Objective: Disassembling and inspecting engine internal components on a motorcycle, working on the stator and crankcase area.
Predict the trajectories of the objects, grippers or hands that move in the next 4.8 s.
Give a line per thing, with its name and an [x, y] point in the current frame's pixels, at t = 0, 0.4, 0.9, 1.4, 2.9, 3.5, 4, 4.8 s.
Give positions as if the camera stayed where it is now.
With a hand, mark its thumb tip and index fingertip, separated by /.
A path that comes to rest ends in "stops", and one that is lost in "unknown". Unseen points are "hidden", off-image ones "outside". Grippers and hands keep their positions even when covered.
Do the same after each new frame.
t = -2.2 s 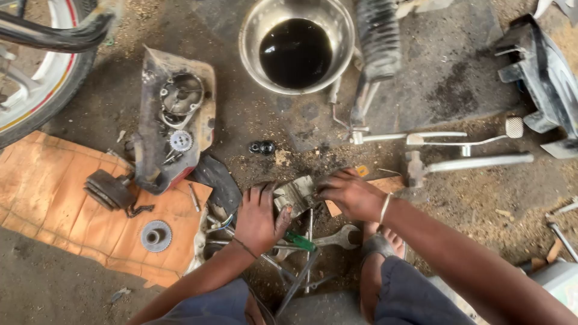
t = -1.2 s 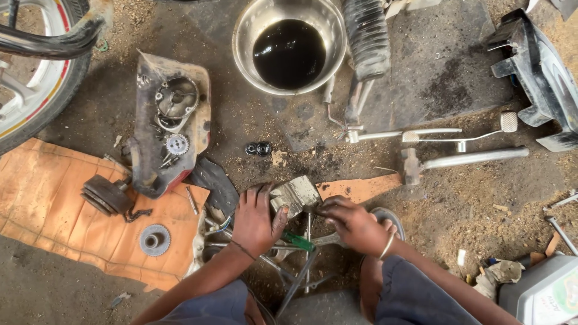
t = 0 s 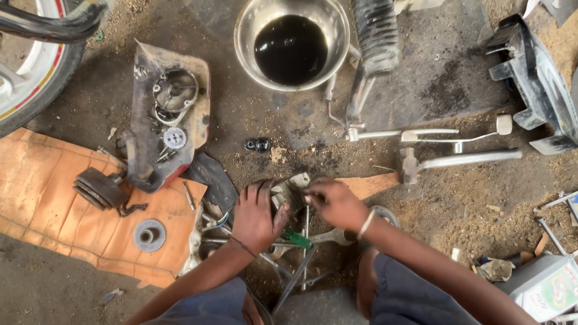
yellow-handled scraper blade: [307, 192] [315, 205] [333, 189] [330, 181] [341, 224] [344, 219] [308, 169] [316, 210]
right hand: [311, 200]/[304, 193] [317, 214]/[310, 207] [334, 197]/[330, 184] [326, 185]/[323, 177] [328, 202]/[328, 199] [325, 197]/[324, 196] [304, 174]/[313, 169] [320, 222]/[315, 208]

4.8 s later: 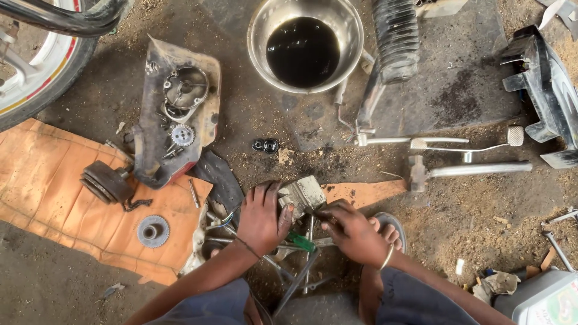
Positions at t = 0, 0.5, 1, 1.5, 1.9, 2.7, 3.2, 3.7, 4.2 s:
yellow-handled scraper blade: [321, 214] [308, 177] [316, 204] [318, 211] [320, 209] [315, 192] [318, 200] [319, 193] [332, 204]
right hand: [324, 227]/[321, 212] [305, 179]/[305, 174] [316, 213]/[312, 201] [324, 225]/[322, 216] [316, 216]/[317, 205] [315, 201]/[315, 192] [313, 209]/[316, 200] [320, 201]/[317, 195] [333, 216]/[332, 215]

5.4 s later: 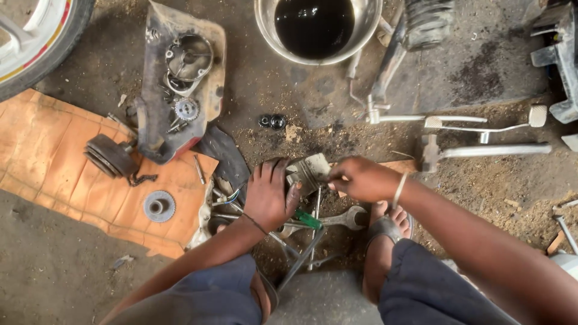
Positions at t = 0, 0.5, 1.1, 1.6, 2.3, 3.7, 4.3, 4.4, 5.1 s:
grey metal engine cover: [303, 174] [304, 176] [303, 175] [292, 177] [294, 175] stops
yellow-handled scraper blade: [330, 180] [330, 187] [337, 192] [342, 150] [330, 141] [321, 144] [330, 137] [330, 135] [305, 150]
left hand: [298, 184]/[283, 158] [296, 186]/[282, 158] [303, 188]/[283, 157] [308, 191]/[266, 155] [314, 190]/[268, 154] [315, 188]/[261, 150] [314, 188]/[261, 148] [314, 188]/[262, 147] [316, 188]/[256, 147]
right hand: [333, 187]/[330, 184] [336, 193]/[333, 190] [345, 205]/[344, 198] [323, 167]/[312, 154] [321, 161]/[307, 152] [313, 147]/[305, 145] [321, 156]/[307, 154] [321, 155]/[308, 157] [306, 162]/[295, 157]

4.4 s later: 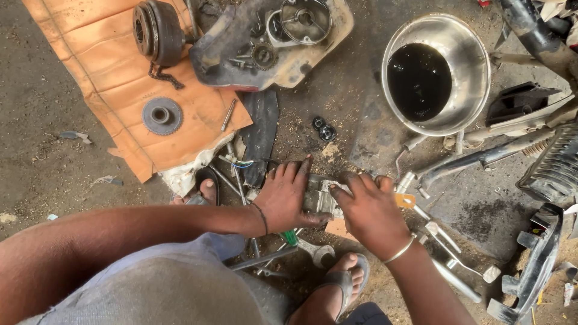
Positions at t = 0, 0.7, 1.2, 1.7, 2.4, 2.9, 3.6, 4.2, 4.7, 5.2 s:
yellow-handled scraper blade: [374, 194] [341, 188] [372, 193] [363, 184] [360, 256] [383, 230] [373, 237] [378, 232] [361, 222] [370, 226]
left hand: [328, 224]/[305, 154] [326, 225]/[304, 151] [330, 224]/[299, 149] [330, 219]/[287, 146] [315, 230]/[307, 166] [313, 238]/[305, 174] [315, 240]/[308, 174] [318, 236]/[310, 173] [319, 239]/[309, 176] [316, 237]/[308, 179]
right hand: [353, 203]/[337, 194] [333, 197]/[328, 186] [345, 203]/[333, 191] [346, 194]/[328, 186] [358, 271]/[358, 249] [357, 232]/[338, 216] [343, 248]/[331, 228] [353, 233]/[339, 216] [336, 216]/[329, 209] [343, 226]/[329, 205]

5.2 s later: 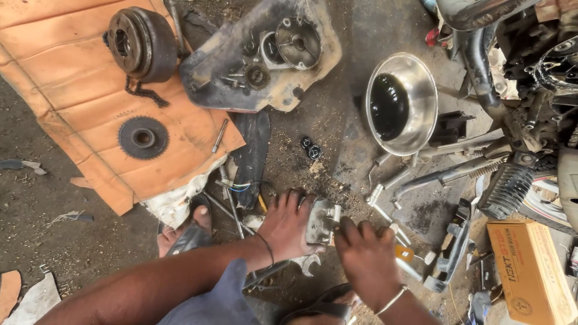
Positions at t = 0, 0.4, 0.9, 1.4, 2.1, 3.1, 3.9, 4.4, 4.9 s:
yellow-handled scraper blade: [374, 243] [369, 241] [370, 241] [372, 237] [383, 242] [384, 217] [385, 210] [387, 236] [374, 240]
right hand: [349, 243]/[334, 225] [349, 237]/[333, 228] [356, 247]/[345, 235] [353, 240]/[338, 225] [357, 244]/[346, 228] [357, 220]/[351, 216] [354, 214]/[348, 210] [352, 232]/[348, 224] [346, 243]/[337, 227]

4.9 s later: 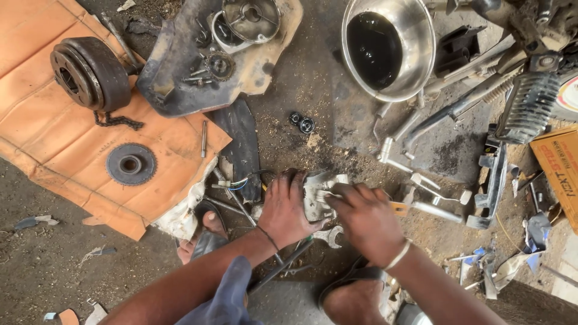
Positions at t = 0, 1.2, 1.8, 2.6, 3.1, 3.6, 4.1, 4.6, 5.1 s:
yellow-handled scraper blade: [368, 201] [373, 210] [372, 222] [381, 219] [353, 220] [355, 244] [339, 230] [340, 227] [340, 225]
left hand: [326, 222]/[298, 173] [323, 222]/[301, 172] [327, 225]/[297, 172] [320, 221]/[299, 176] [320, 222]/[298, 174] [320, 223]/[298, 175] [318, 226]/[299, 174] [325, 226]/[296, 180] [324, 239]/[302, 177]
right hand: [341, 212]/[327, 198] [343, 225]/[330, 211] [355, 232]/[352, 218] [361, 234]/[339, 215] [340, 228]/[333, 215] [350, 250]/[344, 236] [345, 238]/[344, 228] [363, 244]/[356, 245] [344, 231]/[354, 232]

